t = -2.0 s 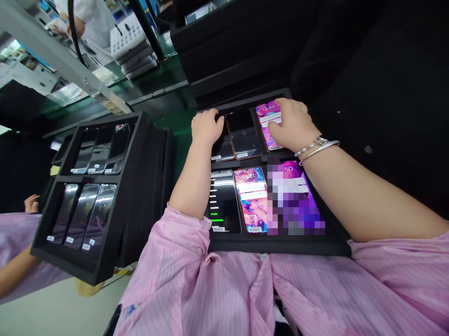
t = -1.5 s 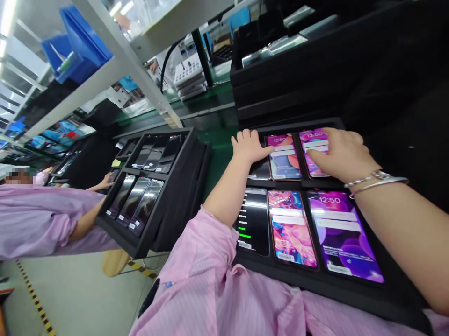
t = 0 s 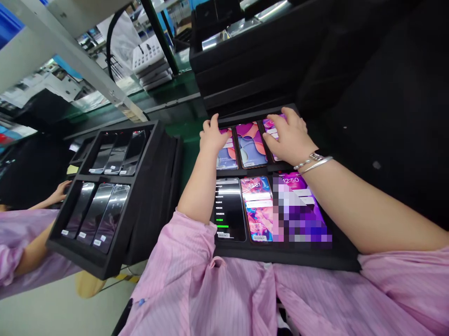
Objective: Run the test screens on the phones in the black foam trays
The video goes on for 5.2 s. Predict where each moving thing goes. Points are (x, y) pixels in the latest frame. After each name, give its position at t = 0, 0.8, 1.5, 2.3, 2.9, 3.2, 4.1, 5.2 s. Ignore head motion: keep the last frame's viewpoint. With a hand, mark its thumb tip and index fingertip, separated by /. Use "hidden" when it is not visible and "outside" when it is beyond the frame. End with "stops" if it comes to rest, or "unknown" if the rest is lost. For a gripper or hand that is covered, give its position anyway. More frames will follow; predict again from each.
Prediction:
blue pen: hidden hidden hidden hidden (210, 256) (194, 243) (222, 178) (219, 146)
left hand: (224, 136)/(218, 115) (219, 236)/(211, 208) (222, 246)/(208, 218) unknown
right hand: (265, 133)/(268, 117) (288, 261)/(282, 233) (317, 182)/(324, 129) outside (248, 252)/(238, 257) (285, 159)/(282, 149) (280, 169)/(273, 152) (304, 160)/(285, 142)

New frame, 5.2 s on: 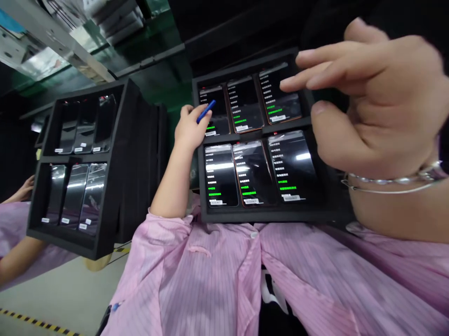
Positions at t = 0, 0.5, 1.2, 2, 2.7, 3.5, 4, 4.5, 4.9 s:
blue pen: (205, 112) (212, 190) (211, 185) (208, 116) (217, 129) hidden hidden hidden (318, 278)
left hand: (211, 110)/(206, 105) (218, 184)/(212, 168) (214, 184)/(211, 166) (204, 111)/(208, 110) (218, 120)/(221, 125) unknown
right hand: (309, 106)/(286, 84) (264, 194)/(247, 174) (306, 175)/(291, 163) (280, 96)/(272, 86) (302, 89)/(281, 90) (310, 96)/(297, 92) (312, 94)/(297, 93) (316, 95)/(306, 91) (304, 298)/(289, 277)

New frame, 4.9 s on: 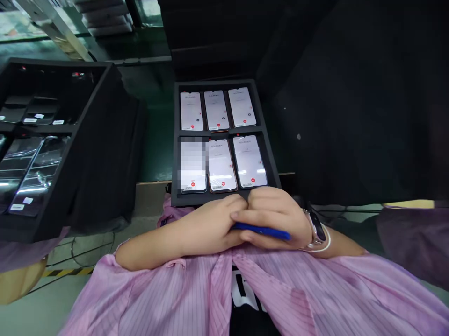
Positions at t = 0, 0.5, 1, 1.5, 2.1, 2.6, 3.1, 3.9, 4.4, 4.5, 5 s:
blue pen: (260, 230) (343, 199) (302, 179) (319, 183) (250, 187) (283, 181) (266, 192) (227, 194) (269, 123) (258, 112) (246, 118)
blue pen cap: hidden (199, 208) (183, 177) (183, 179) (191, 189) (202, 191) (193, 190) (181, 182) (180, 185) stops
left hand: (253, 233)/(248, 226) (214, 209)/(206, 216) (195, 181)/(188, 180) (196, 182)/(188, 182) (197, 188)/(193, 189) (199, 192)/(200, 193) (196, 188)/(195, 192) (186, 185)/(185, 183) (183, 187)/(183, 184) stops
right hand: (247, 239)/(237, 224) (308, 186)/(322, 195) (274, 176)/(290, 181) (284, 172)/(295, 176) (237, 183)/(233, 186) (255, 174)/(266, 170) (241, 187)/(252, 192) (208, 190)/(214, 196) (245, 128)/(256, 125) (240, 118)/(249, 113) (235, 125)/(239, 120)

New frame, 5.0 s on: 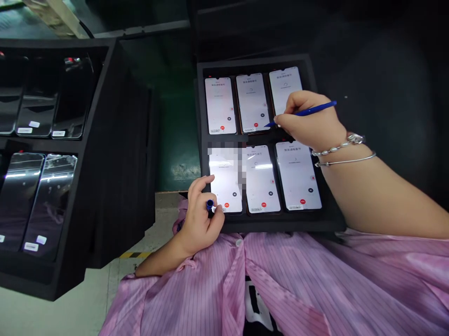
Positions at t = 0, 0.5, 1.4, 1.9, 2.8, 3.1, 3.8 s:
blue pen: (302, 114) (316, 137) (387, 246) (404, 282) hidden hidden hidden
blue pen cap: (210, 206) (212, 207) (237, 210) (310, 279) hidden hidden hidden
left hand: (216, 205)/(216, 205) (217, 207)/(217, 208) (243, 214)/(238, 208) (328, 297)/(275, 263) unknown

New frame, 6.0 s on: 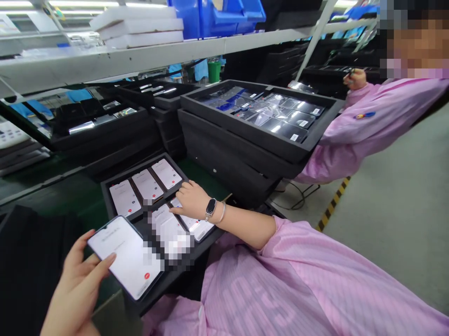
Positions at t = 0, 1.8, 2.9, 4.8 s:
dark-edged smartphone: (126, 257) (150, 262) stops
orange-edged smartphone: (169, 232) (115, 267) (177, 241) (177, 241)
left hand: (113, 258)/(95, 226) (109, 245)/(90, 227) (123, 187)/(116, 189) (135, 202)/(128, 202)
right hand: (167, 210)/(178, 199) (188, 200)/(186, 194) (170, 176)/(168, 174) unknown

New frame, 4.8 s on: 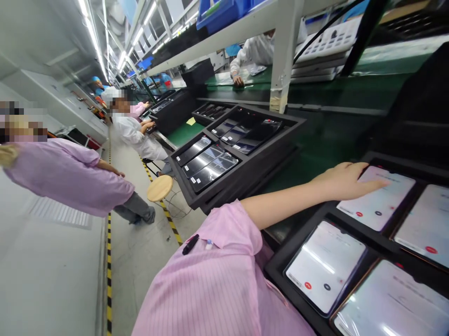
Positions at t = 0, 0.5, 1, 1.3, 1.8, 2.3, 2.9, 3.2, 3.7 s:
left hand: (401, 182)/(371, 164) (378, 190)/(377, 165) (384, 197)/(386, 164) (391, 188)/(387, 161) (361, 196)/(373, 168) (362, 191)/(374, 167) (309, 264)/(326, 228) (316, 273)/(332, 230) (315, 266)/(329, 231)

